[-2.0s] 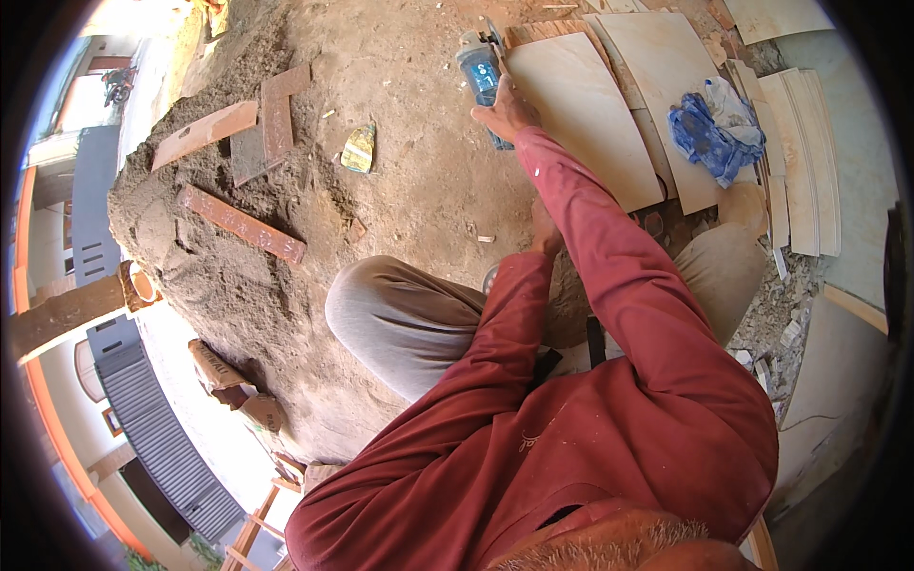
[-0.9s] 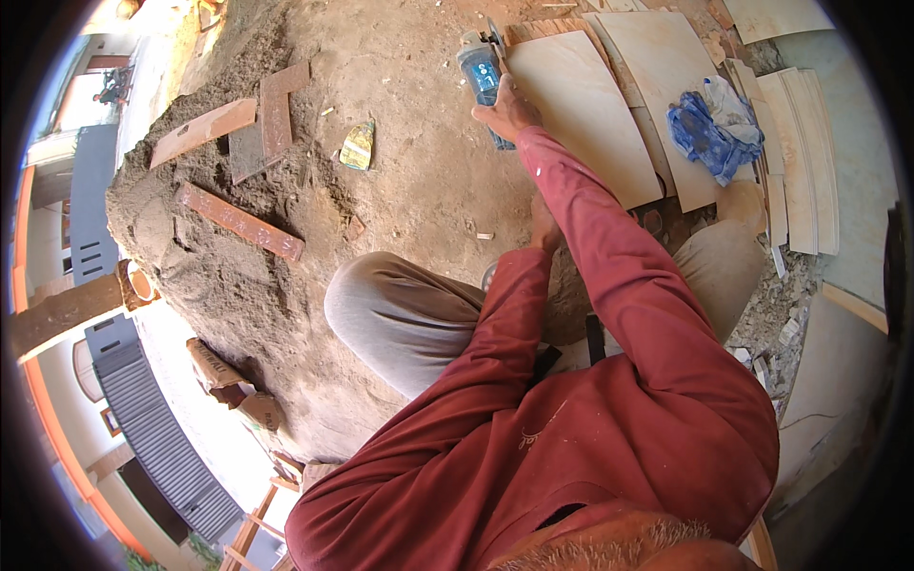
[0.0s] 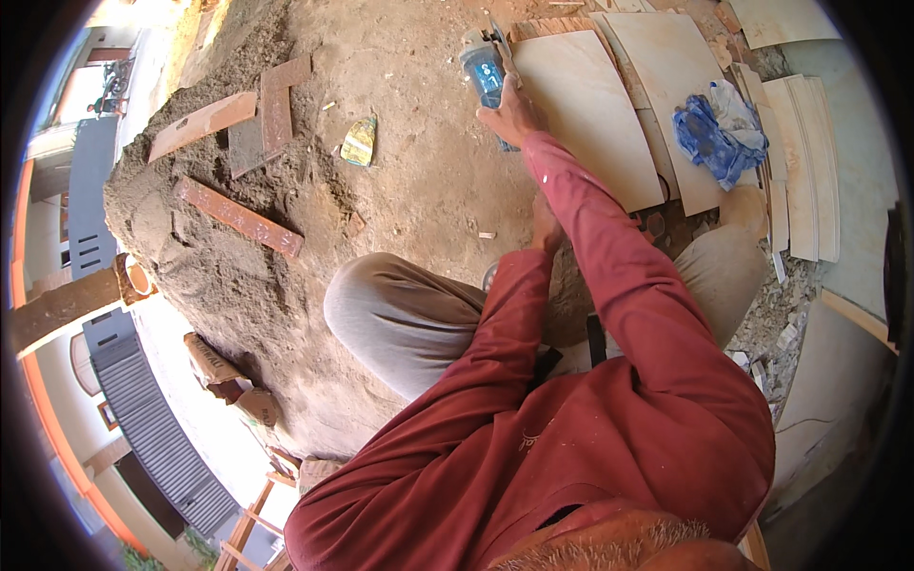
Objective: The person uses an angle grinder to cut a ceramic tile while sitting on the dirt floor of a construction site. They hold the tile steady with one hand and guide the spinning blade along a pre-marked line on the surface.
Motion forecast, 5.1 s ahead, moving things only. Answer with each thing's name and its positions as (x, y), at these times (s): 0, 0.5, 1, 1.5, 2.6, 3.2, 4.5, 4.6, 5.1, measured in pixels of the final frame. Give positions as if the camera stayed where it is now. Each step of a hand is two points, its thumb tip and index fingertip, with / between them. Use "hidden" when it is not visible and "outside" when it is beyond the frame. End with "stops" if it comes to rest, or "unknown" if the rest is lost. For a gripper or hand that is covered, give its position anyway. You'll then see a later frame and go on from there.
blue angle grinder: (487, 77) (491, 72) (493, 74) (494, 74) (676, 14) (767, 64) (805, 175) (801, 168) (670, 78)
cream rectangular ceramic tile: (586, 113) (591, 112) (589, 113) (590, 112) (590, 118) (575, 108) (583, 97) (590, 95) (581, 95)
left hand: (571, 191)/(566, 178) (567, 184)/(572, 176) (569, 184)/(571, 175) (570, 186)/(566, 173) (557, 185)/(551, 194) (511, 147)/(499, 156) (558, 137)/(533, 121) (569, 137)/(540, 118) (573, 144)/(542, 82)
right hand: (484, 111)/(515, 81) (485, 104)/(516, 75) (485, 105)/(516, 77) (485, 106)/(516, 78) (667, 28)/(661, 26) (774, 77)/(762, 61) (828, 157)/(810, 137) (822, 153)/(805, 131) (660, 100)/(675, 87)

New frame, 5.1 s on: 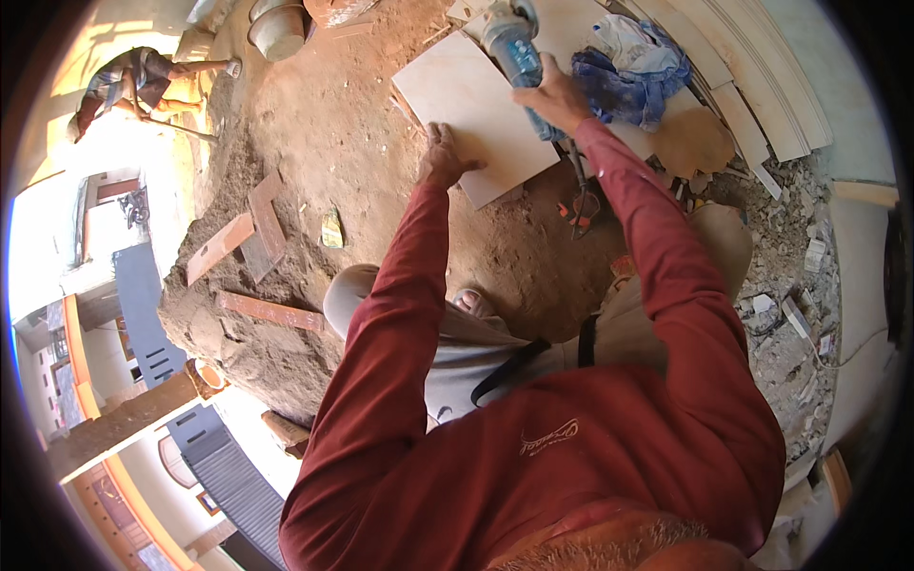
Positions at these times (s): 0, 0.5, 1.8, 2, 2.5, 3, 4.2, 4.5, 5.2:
blue angle grinder: (518, 60) (455, 54) (451, 52) (449, 52) (451, 51) (451, 52) (454, 58) stops
right hand: (513, 90)/(536, 62) (457, 84)/(476, 55) (451, 78)/(471, 54) (450, 79)/(470, 56) (449, 79)/(470, 56) (450, 80)/(470, 58) (454, 86)/(474, 62) stops

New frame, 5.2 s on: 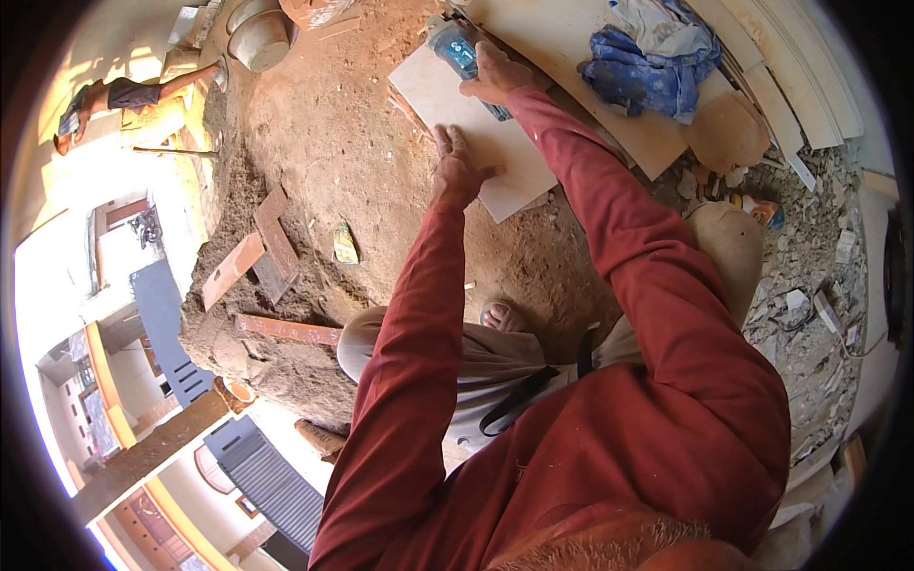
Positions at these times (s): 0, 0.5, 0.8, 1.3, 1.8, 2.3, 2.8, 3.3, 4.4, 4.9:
blue angle grinder: (460, 53) (460, 57) (465, 55) (466, 56) (468, 59) (469, 60) (470, 63) (475, 71) stops
right hand: (463, 87)/(483, 52) (467, 91)/(485, 56) (467, 91)/(487, 58) (468, 91)/(488, 58) (470, 96)/(490, 62) (473, 97)/(492, 64) (476, 98)/(494, 65) (474, 103)/(494, 75) (480, 109)/(497, 76) (484, 108)/(503, 79)

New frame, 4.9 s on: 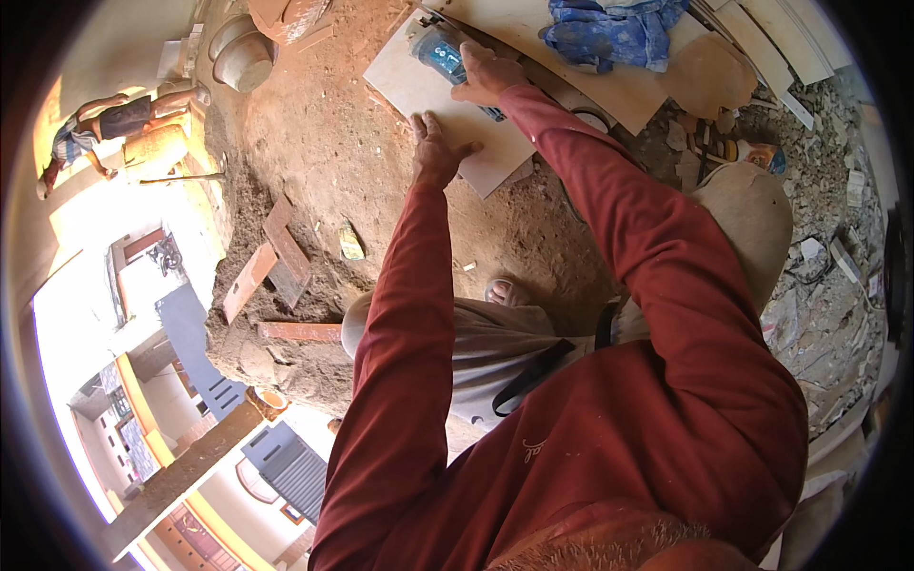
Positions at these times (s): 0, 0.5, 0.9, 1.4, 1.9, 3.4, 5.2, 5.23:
blue angle grinder: (444, 59) (447, 62) (450, 63) (452, 64) (457, 67) (469, 74) (459, 67) (459, 67)
right hand: (455, 90)/(469, 59) (460, 95)/(473, 58) (462, 97)/(474, 53) (465, 99)/(477, 58) (468, 100)/(483, 66) (481, 114)/(495, 72) (469, 101)/(482, 67) (470, 102)/(483, 67)

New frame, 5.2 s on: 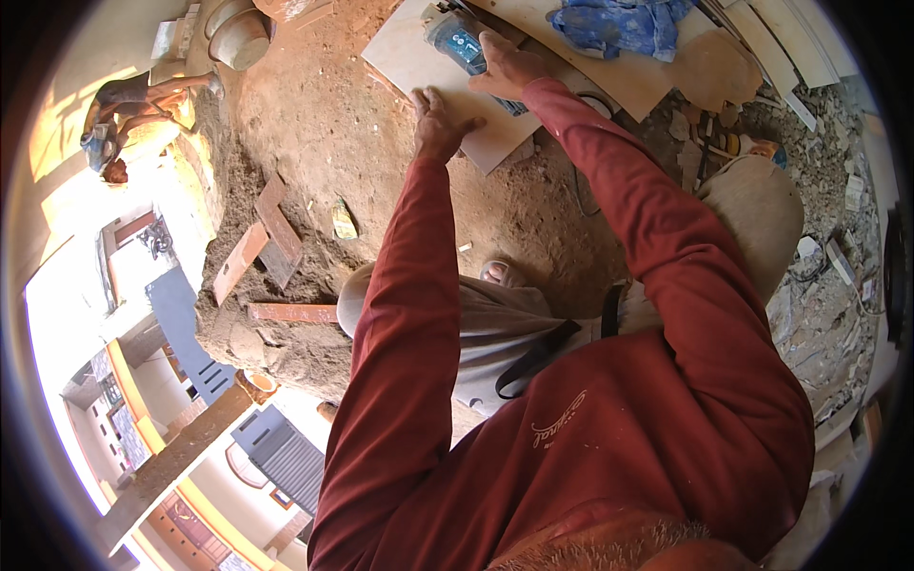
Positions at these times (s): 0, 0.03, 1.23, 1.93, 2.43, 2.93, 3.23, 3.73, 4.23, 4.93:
blue angle grinder: (463, 46) (462, 46) (472, 55) (477, 61) (486, 63) (487, 67) (492, 69) (492, 70) (484, 66) (495, 74)
right hand: (471, 81)/(485, 47) (471, 81)/(486, 47) (484, 96)/(499, 56) (489, 101)/(505, 62) (495, 106)/(512, 64) (499, 109)/(514, 66) (504, 110)/(518, 68) (508, 115)/(520, 69) (497, 110)/(509, 58) (507, 115)/(520, 68)

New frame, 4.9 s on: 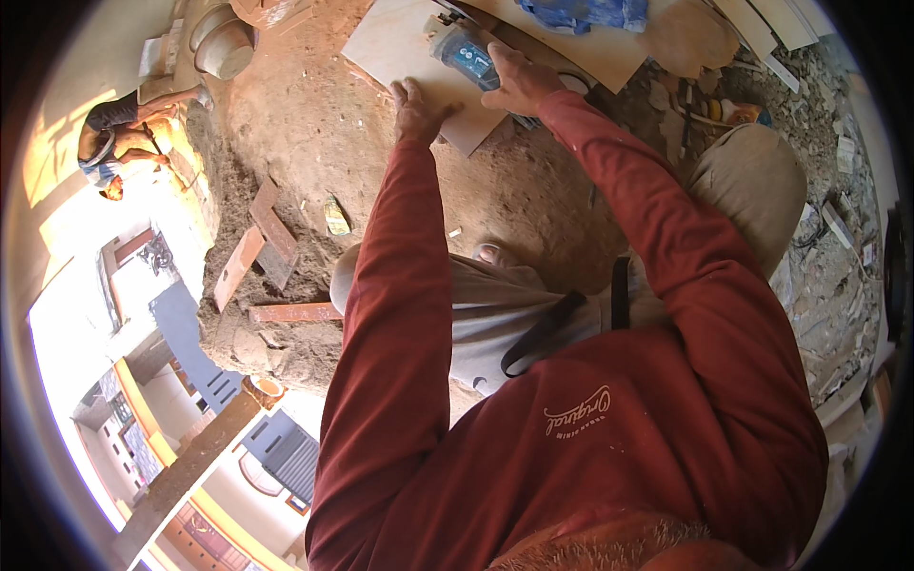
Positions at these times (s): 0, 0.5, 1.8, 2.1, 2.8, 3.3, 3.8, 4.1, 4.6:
blue angle grinder: (471, 59) (476, 62) (483, 67) (487, 70) (521, 35) (546, 32) (458, 38) (451, 43) (458, 48)
cream rectangular ceramic tile: (423, 64) (423, 63) (424, 64) (424, 64) (437, 61) (424, 46) (403, 48) stops
left hand: (462, 105)/(405, 78) (464, 104)/(404, 78) (462, 105)/(404, 80) (462, 106)/(405, 80) (504, 125)/(455, 85) (484, 107)/(434, 75) stops
right hand: (486, 97)/(496, 51) (493, 99)/(502, 56) (502, 108)/(509, 55) (505, 110)/(514, 56) (496, 42)/outside (515, 6)/outside (472, 73)/(487, 32) (464, 80)/(478, 40) (471, 82)/(486, 46)

